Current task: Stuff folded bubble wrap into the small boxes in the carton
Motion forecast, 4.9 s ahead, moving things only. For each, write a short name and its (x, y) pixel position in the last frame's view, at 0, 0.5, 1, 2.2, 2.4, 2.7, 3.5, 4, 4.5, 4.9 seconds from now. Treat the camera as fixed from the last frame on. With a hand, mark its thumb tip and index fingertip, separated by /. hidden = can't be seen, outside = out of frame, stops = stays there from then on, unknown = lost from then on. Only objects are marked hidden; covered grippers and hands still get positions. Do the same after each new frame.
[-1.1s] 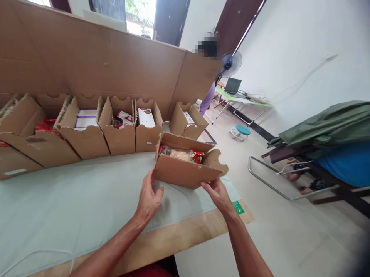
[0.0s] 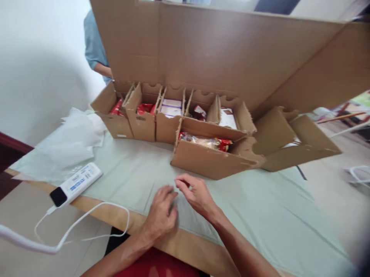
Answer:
bubble wrap sheet: hidden (70, 137) (144, 177) (180, 202) (182, 218) (183, 223) (179, 218) stops
left hand: (172, 208)/(179, 194) (173, 212)/(177, 205) unknown
right hand: (177, 181)/(174, 186) (77, 148)/(84, 148) (166, 189)/(154, 190) (212, 229)/(203, 231) (225, 253)/(218, 264) (239, 243)/(232, 237) (202, 245)/(200, 231) (186, 212)/(187, 194) (199, 222)/(198, 206) outside/(199, 250)

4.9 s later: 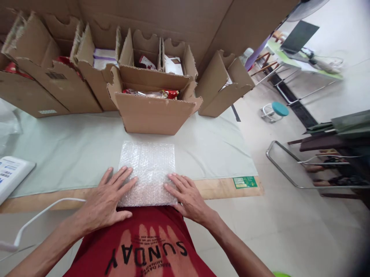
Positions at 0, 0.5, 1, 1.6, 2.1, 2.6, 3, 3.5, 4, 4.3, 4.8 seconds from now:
bubble wrap sheet: (147, 175) (152, 169) (150, 168) (159, 171) (152, 165) (152, 160) (151, 157) (149, 163) (149, 166) (154, 163) (190, 121)
left hand: (130, 207)/(137, 180) (128, 178)/(129, 178) (127, 168)/(121, 160) (149, 145)/(153, 137) (136, 190)/(150, 179) (140, 167)/(141, 163) (142, 163)/(141, 159) (140, 170)/(138, 163) (151, 171)/(149, 160) (154, 169)/(153, 157) (161, 148)/(158, 120)
right hand: (173, 203)/(166, 188) (181, 171)/(177, 173) (170, 159)/(174, 153) (167, 194)/(172, 170) (161, 187)/(158, 175) (158, 166)/(158, 154) (151, 180)/(149, 168) (157, 167)/(152, 166) (156, 174)/(159, 144) (157, 162)/(155, 158) (202, 122)/(202, 116)

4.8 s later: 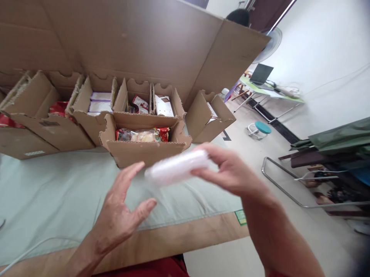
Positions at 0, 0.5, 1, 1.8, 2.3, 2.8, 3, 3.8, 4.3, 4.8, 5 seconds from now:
small cardboard box with rice cracker bag: (145, 141) (145, 141) (145, 141) (145, 141) (145, 141) (145, 141) (146, 145) (131, 130) (195, 180) (203, 170) (205, 163)
bubble wrap sheet: (177, 167) (188, 122) (165, 145) (164, 153) (164, 147) (170, 142) hidden hidden hidden hidden hidden
left hand: (150, 194)/(146, 164) (141, 162)/(150, 158) (140, 164)/(150, 158) (142, 158)/(150, 154) (142, 152)/(149, 148) (126, 152)/(111, 134) (130, 149)/(125, 136) (97, 143)/(87, 110) (163, 180)/(164, 156) (177, 163)/(170, 144) (188, 169)/(182, 149)
right hand: (188, 169)/(189, 162) (194, 121)/(193, 118) (170, 140)/(168, 144) (170, 151)/(165, 154) (173, 143)/(171, 147) (182, 158)/(183, 141) (168, 155)/(168, 147) (185, 153)/(185, 139) (208, 208)/(213, 196) (208, 205)/(232, 182) (203, 194)/(222, 175)

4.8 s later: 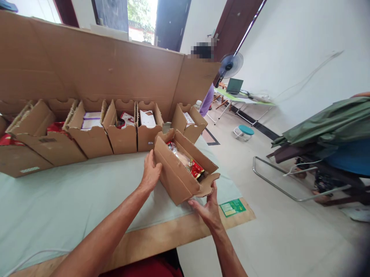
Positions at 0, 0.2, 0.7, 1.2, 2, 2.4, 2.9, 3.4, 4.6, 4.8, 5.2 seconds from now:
small cardboard box with rice cracker bag: (183, 167) (184, 161) (184, 150) (177, 137) (172, 126) (170, 123) stops
small cardboard box with white package: (149, 127) (149, 127) (149, 127) (149, 127) (149, 127) (149, 127) (154, 146) (175, 179) (126, 147) stops
left hand: (160, 164)/(154, 149) (170, 168)/(165, 152) (174, 170)/(172, 151) (172, 159)/(168, 143) (161, 169)/(160, 157) (148, 184)/(150, 177) (134, 184)/(131, 174) (141, 203)/(138, 181) (110, 205)/(107, 189) (110, 213)/(111, 195) (111, 212)/(116, 194)
right hand: (189, 196)/(209, 175) (185, 187)/(200, 170) (184, 176)/(197, 162) (176, 156)/(191, 145) (168, 143)/(169, 140) (165, 137)/(163, 130) (167, 158)/(165, 162) (192, 199)/(195, 189) (120, 185)/(117, 190) (59, 192)/(57, 200) outside

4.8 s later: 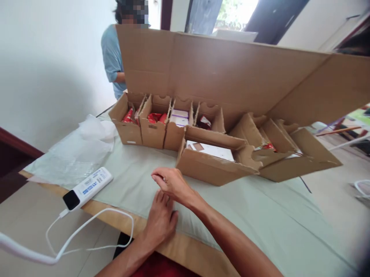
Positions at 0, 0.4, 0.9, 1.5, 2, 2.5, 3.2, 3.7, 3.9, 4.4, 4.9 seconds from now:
bubble wrap sheet: hidden (83, 141) (131, 160) (194, 218) (205, 211) (196, 213) (201, 216) (198, 213) (199, 215) (194, 214) (196, 215)
left hand: (173, 211)/(177, 195) (174, 210)/(181, 196) (159, 194)/(162, 182) (185, 205)/(180, 201) (184, 210)/(175, 193) (184, 203)/(169, 184) (173, 217)/(164, 197) (193, 217)/(191, 198) (194, 216)/(192, 197) (183, 211)/(189, 197) (182, 210)/(180, 192)
right hand: (153, 175)/(150, 180) (93, 153)/(86, 143) (150, 163)/(146, 163) (218, 239)/(206, 249) (244, 235)/(234, 240) (237, 242)/(233, 256) (257, 213)/(248, 204) (215, 222)/(214, 205) (235, 223)/(233, 209) (197, 219)/(193, 204) (222, 223)/(224, 208)

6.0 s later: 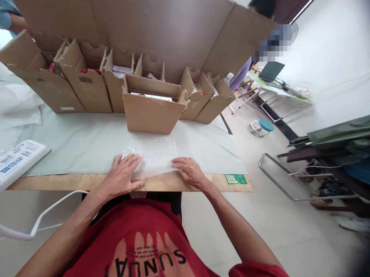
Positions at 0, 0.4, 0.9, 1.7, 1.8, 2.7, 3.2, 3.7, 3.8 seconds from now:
bubble wrap sheet: (150, 156) (155, 160) (157, 160) (152, 157) (151, 153) (148, 151) (159, 174) (153, 159) (153, 160)
left hand: (139, 180)/(142, 159) (131, 162)/(131, 164) (135, 156)/(134, 158) (125, 154)/(124, 156) (122, 150)/(122, 151) (150, 163)/(154, 153) (148, 171)/(159, 168) (143, 164)/(143, 166) (143, 163)/(143, 164)
right hand: (178, 167)/(171, 166) (181, 162)/(178, 164) (179, 164)/(180, 165) (172, 155)/(173, 150) (169, 152)/(171, 144) (168, 148)/(172, 141) (168, 181)/(169, 162) (160, 164)/(158, 160) (160, 163)/(160, 157)

